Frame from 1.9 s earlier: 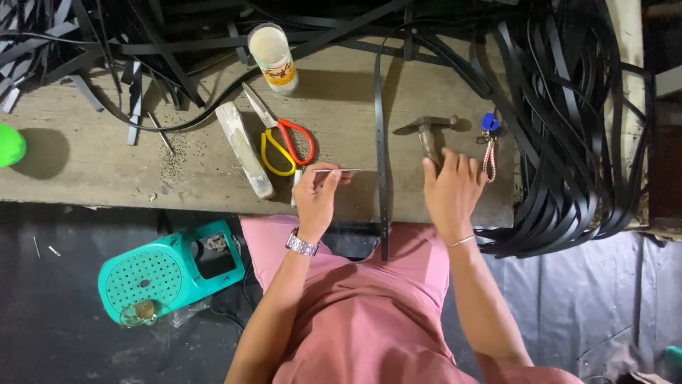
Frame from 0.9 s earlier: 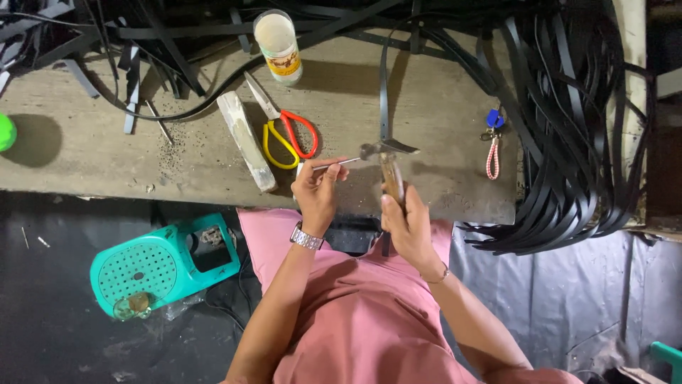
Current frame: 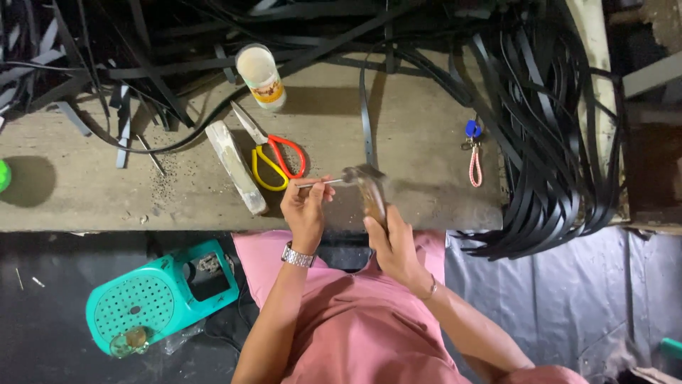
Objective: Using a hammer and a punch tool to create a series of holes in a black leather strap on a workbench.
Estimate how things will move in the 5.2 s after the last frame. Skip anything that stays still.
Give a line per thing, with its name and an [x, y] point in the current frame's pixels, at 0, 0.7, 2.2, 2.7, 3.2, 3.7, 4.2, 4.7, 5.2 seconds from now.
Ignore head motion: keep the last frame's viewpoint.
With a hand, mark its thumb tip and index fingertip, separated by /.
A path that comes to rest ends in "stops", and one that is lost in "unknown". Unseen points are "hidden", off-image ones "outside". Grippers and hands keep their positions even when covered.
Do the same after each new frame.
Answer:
claw hammer with wooden handle: [371, 195] [414, 170] stops
thin metal hole punch: [322, 182] [322, 185] [316, 209] [326, 215] [335, 218] [342, 223] [350, 227] [359, 223] [325, 202]
black leather strap: [365, 133] [365, 133] [365, 133] [365, 133] [365, 133] [365, 133] [365, 133] [365, 133] [353, 151]
left hand: [321, 180]/[321, 183] [319, 179]/[316, 188] [307, 202]/[307, 208] [324, 210]/[320, 218] [325, 212]/[329, 221] [330, 213]/[336, 224] [348, 225]/[344, 248] [348, 234]/[348, 262] [326, 209]/[322, 235]
right hand: [369, 218]/[372, 230] [412, 192]/[427, 180] [354, 222]/[346, 208] [360, 221]/[356, 219] [361, 232]/[361, 222] [359, 239]/[355, 231] [381, 222]/[377, 219] [363, 222]/[361, 227] [372, 212]/[377, 205]

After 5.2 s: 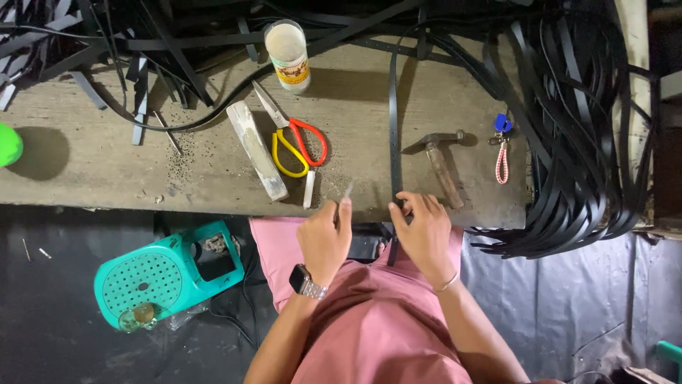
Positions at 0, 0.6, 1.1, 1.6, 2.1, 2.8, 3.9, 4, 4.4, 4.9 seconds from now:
thin metal hole punch: [347, 193] [373, 189] stops
black leather strap: [394, 144] [384, 129] [423, 147] [480, 193] [527, 178] [397, 74] hidden hidden hidden hidden
black leather strap: [375, 45] [375, 45] [375, 45] [375, 45] [375, 45] [375, 45] [374, 77] [364, 96] [338, 140] [335, 152]
left hand: [346, 200]/[340, 226] [373, 217]/[372, 211] [429, 222]/[414, 214] [387, 180]/[382, 183] [410, 183]/[399, 174] [209, 28]/[194, 44] [375, 157]/[382, 154] [371, 158]/[378, 157] [363, 187]/[357, 186] [359, 197]/[355, 187]
right hand: [392, 205]/[399, 199] [395, 207]/[395, 203] [466, 229]/[465, 228] [655, 215]/[667, 226] outside [592, 73]/[581, 95] [416, 94]/[419, 94] [409, 119]/[406, 117] [369, 210]/[364, 220] [374, 225]/[370, 238]

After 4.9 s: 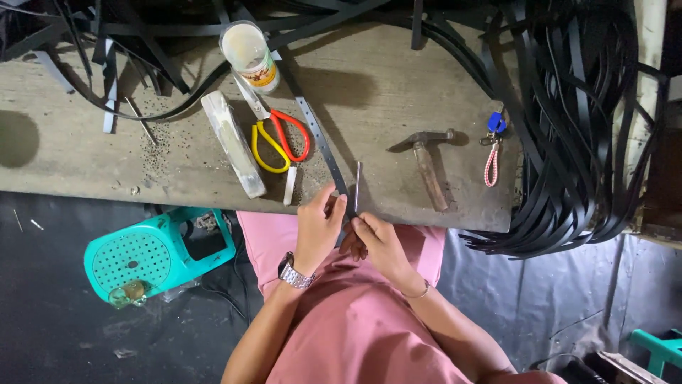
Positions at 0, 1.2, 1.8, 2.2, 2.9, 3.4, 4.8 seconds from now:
thin metal hole punch: [357, 187] [357, 187] [357, 187] [358, 195] [364, 217] [367, 211] [332, 208]
black leather strap: [322, 144] [338, 148] [334, 158] [335, 158] [341, 148] [364, 133] [374, 143]
left hand: [342, 196]/[340, 185] [343, 200]/[344, 194] [345, 220]/[341, 233] [346, 220]/[336, 238] [356, 217]/[351, 227] [359, 217]/[359, 213] [333, 212]/[343, 211]
right hand: [358, 223]/[352, 236] [333, 113]/[333, 122] [353, 176]/[367, 181] [358, 188]/[367, 191] [298, 83]/[314, 72] [374, 59]/[384, 75] [362, 211]/[368, 171]

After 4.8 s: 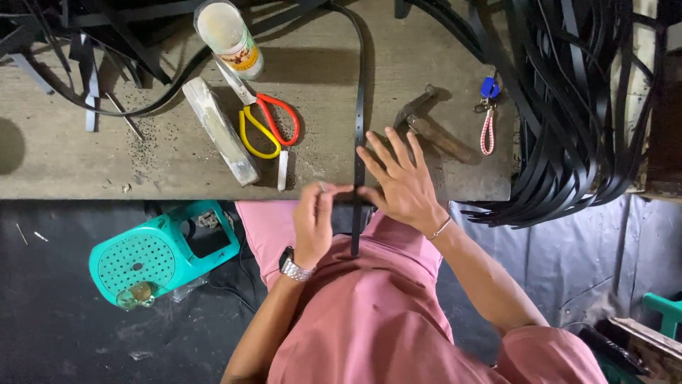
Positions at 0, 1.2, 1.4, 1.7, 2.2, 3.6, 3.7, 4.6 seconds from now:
thin metal hole punch: [322, 188] [314, 167] [314, 169] [313, 170] [314, 170] [313, 161] stops
black leather strap: [360, 117] [358, 124] [360, 123] [368, 125] [366, 122] [369, 123] [363, 123] [336, 122]
left hand: [325, 193]/[335, 191] [314, 165]/[320, 167] [313, 167]/[321, 170] [317, 166]/[323, 168] [317, 164]/[324, 168] [314, 157]/[321, 157] stops
right hand: [354, 189]/[356, 148] [346, 197]/[356, 154] [345, 198]/[352, 175] [356, 179]/[361, 157] [346, 189]/[366, 155] [338, 186]/[366, 150] [336, 186]/[360, 148] [335, 190]/[342, 146]

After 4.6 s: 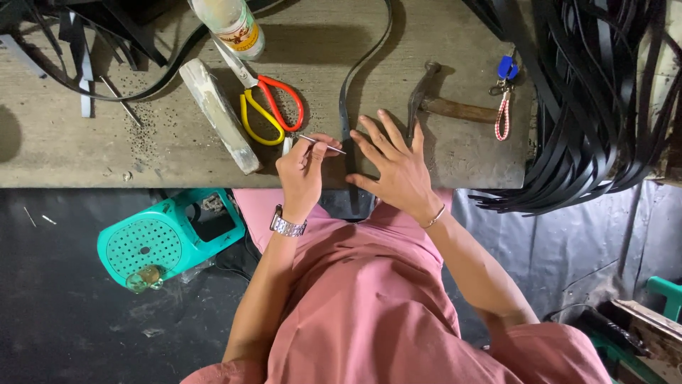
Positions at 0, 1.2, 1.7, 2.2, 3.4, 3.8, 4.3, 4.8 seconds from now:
claw hammer with wooden handle: [447, 108] [447, 108] [447, 108] [447, 108] [386, 155] [426, 115] [439, 120] [439, 120]
thin metal hole punch: [322, 144] [329, 146] [331, 141] [336, 145] [349, 148] [352, 145] [304, 125] [334, 184]
black leather strap: [344, 107] [346, 106] [348, 106] [354, 108] stops
left hand: [318, 141]/[330, 140] [336, 142]/[344, 146] [335, 137]/[341, 142] [344, 144]/[350, 148] [350, 149]/[350, 154] [352, 149]/[352, 154] [302, 125]/[320, 130] [337, 195]/[336, 195]
right hand: [343, 178]/[350, 132] [343, 175]/[354, 133] [343, 176]/[353, 133] [350, 170]/[362, 133] [386, 180]/[404, 182] [427, 131]/[438, 110] [344, 171]/[356, 142] [343, 176]/[357, 138]

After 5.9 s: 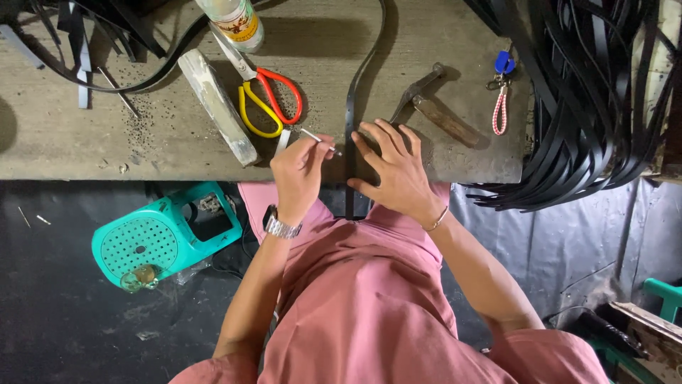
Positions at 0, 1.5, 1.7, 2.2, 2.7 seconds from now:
claw hammer with wooden handle: [436, 112] [430, 112] [432, 111] [405, 165] [427, 112]
thin metal hole punch: [321, 142] [347, 141] stops
left hand: [323, 141]/[332, 146] [344, 144]/[350, 147] stops
right hand: [344, 181]/[353, 135] [424, 129]/[440, 105] [430, 127]/[442, 115] [404, 188]/[413, 169] [424, 128]/[435, 106]

